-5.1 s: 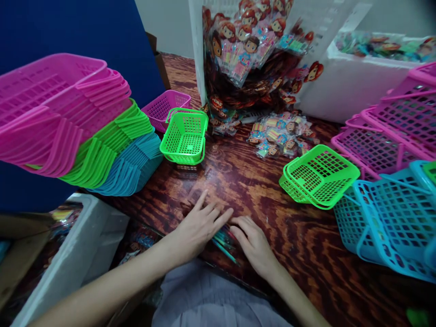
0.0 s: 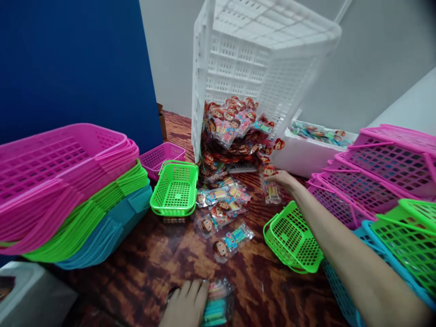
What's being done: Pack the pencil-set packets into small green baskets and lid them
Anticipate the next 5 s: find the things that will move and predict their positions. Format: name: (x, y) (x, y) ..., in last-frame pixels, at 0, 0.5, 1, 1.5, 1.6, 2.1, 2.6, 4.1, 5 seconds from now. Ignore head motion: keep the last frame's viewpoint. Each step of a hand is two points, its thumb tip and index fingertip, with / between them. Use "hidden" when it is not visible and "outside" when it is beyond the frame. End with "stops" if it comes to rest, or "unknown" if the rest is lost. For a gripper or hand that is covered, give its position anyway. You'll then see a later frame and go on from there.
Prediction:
red-haired girl pencil-set packet: (270, 185) (226, 265) (229, 285) (231, 297) (226, 298) (235, 306) (281, 323) hidden hidden
right hand: (258, 179)/(261, 179) (233, 288)/(224, 254) (253, 299)/(236, 292) (236, 314)/(239, 311) (238, 318)/(240, 312) (246, 315)/(250, 313) outside/(290, 317) (242, 232)/(232, 225) (215, 202)/(214, 195)

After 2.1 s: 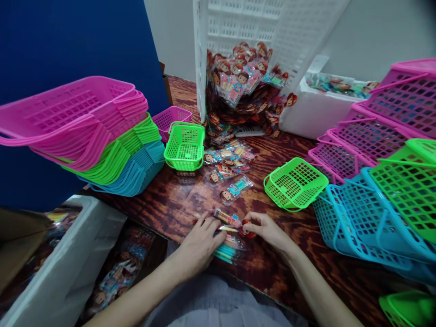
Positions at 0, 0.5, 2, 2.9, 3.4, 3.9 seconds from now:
stack of teal and yellow pencil-set packets: (222, 247) (223, 245) (223, 254) hidden hidden (223, 237)
red-haired girl pencil-set packet: (234, 223) (267, 230) hidden hidden hidden hidden
left hand: (214, 246)/(226, 237) (211, 246)/(226, 237) (215, 259)/(230, 230) unknown
right hand: (241, 226)/(245, 228) (273, 231)/(275, 229) (243, 181)/(235, 177) (220, 158)/(220, 154) (238, 156)/(228, 155) (235, 173)/(228, 166)

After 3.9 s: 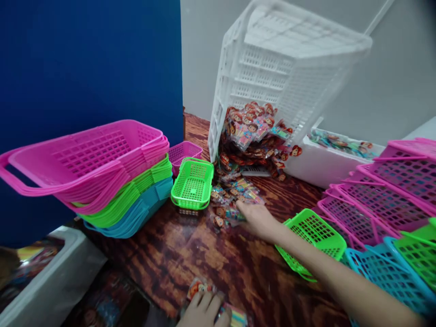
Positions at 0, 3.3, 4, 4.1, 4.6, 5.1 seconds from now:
stack of teal and yellow pencil-set packets: (225, 311) hidden outside stops
red-haired girl pencil-set packet: hidden (244, 238) (238, 260) (237, 264) (238, 268) (242, 268)
brown-haired boy pencil-set packet: hidden (226, 201) (236, 261) (233, 273) (244, 292) (252, 299)
right hand: (244, 221)/(237, 211) (231, 203)/(233, 198) (253, 275)/(244, 262) (252, 287)/(242, 272) (263, 308)/(249, 284) (267, 320)/(256, 284)

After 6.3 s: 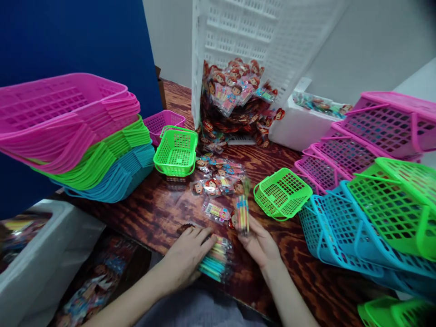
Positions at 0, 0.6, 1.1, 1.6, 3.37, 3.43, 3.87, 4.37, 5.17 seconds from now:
stack of teal and yellow pencil-set packets: (213, 257) (213, 260) (215, 252) (219, 242) (263, 189) (262, 189) (276, 184) (275, 192) (278, 201)
small green basket: (283, 193) (283, 193) (282, 192) (269, 197) (269, 197) (269, 197) (269, 197) (269, 197) (286, 200)
left hand: (200, 267)/(218, 239) (198, 262)/(223, 227) (196, 259)/(216, 233) (203, 253)/(219, 223) (273, 185)/(270, 188) unknown
right hand: (245, 218)/(241, 212) (222, 235)/(215, 236) (273, 213)/(268, 208) (254, 262)/(248, 264) (277, 193)/(277, 181) (276, 192)/(274, 181) (280, 192)/(277, 180) (267, 192)/(272, 181) (290, 209)/(285, 197)

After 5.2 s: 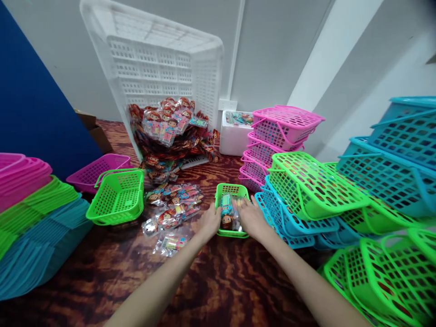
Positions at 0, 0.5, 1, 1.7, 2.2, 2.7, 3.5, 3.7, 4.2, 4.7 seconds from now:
stack of teal and yellow pencil-set packets: (230, 213) (230, 213) (224, 209) (226, 207) (224, 206) (229, 203) (228, 207) (227, 206) (227, 204) (232, 207)
left hand: (219, 208)/(219, 209) (222, 211)/(218, 209) (221, 210)/(217, 206) (220, 210)/(215, 207) (220, 213)/(215, 209) (216, 212)/(214, 209) (223, 211)/(218, 207) (222, 209)/(217, 207) (193, 213)/(198, 214) (174, 232)/(181, 219)
right hand: (239, 216)/(235, 206) (239, 209)/(234, 200) (228, 209)/(218, 203) (225, 201)/(225, 198) (220, 200)/(224, 195) (218, 211)/(217, 201) (233, 212)/(221, 198) (234, 212)/(223, 198) (224, 201)/(220, 196) (176, 192)/(181, 188)

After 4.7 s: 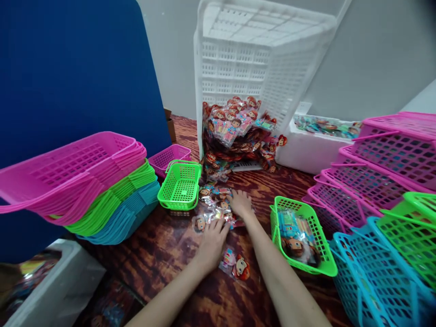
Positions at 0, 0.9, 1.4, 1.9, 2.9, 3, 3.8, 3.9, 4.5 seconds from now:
red-haired girl pencil-set packet: (233, 263) (233, 263) outside outside outside hidden hidden hidden hidden
stack of pink and blue pencil-set packets: hidden (229, 270) (229, 281) (226, 283) (233, 293) (224, 317) outside outside outside
left hand: (221, 238)/(230, 226) (218, 290)/(226, 269) (226, 295)/(228, 280) (229, 323)/(231, 317) outside outside outside outside outside
right hand: (228, 194)/(231, 190) (241, 279)/(236, 252) (245, 298)/(237, 275) outside (250, 309)/(247, 303) outside/(232, 315) outside outside outside

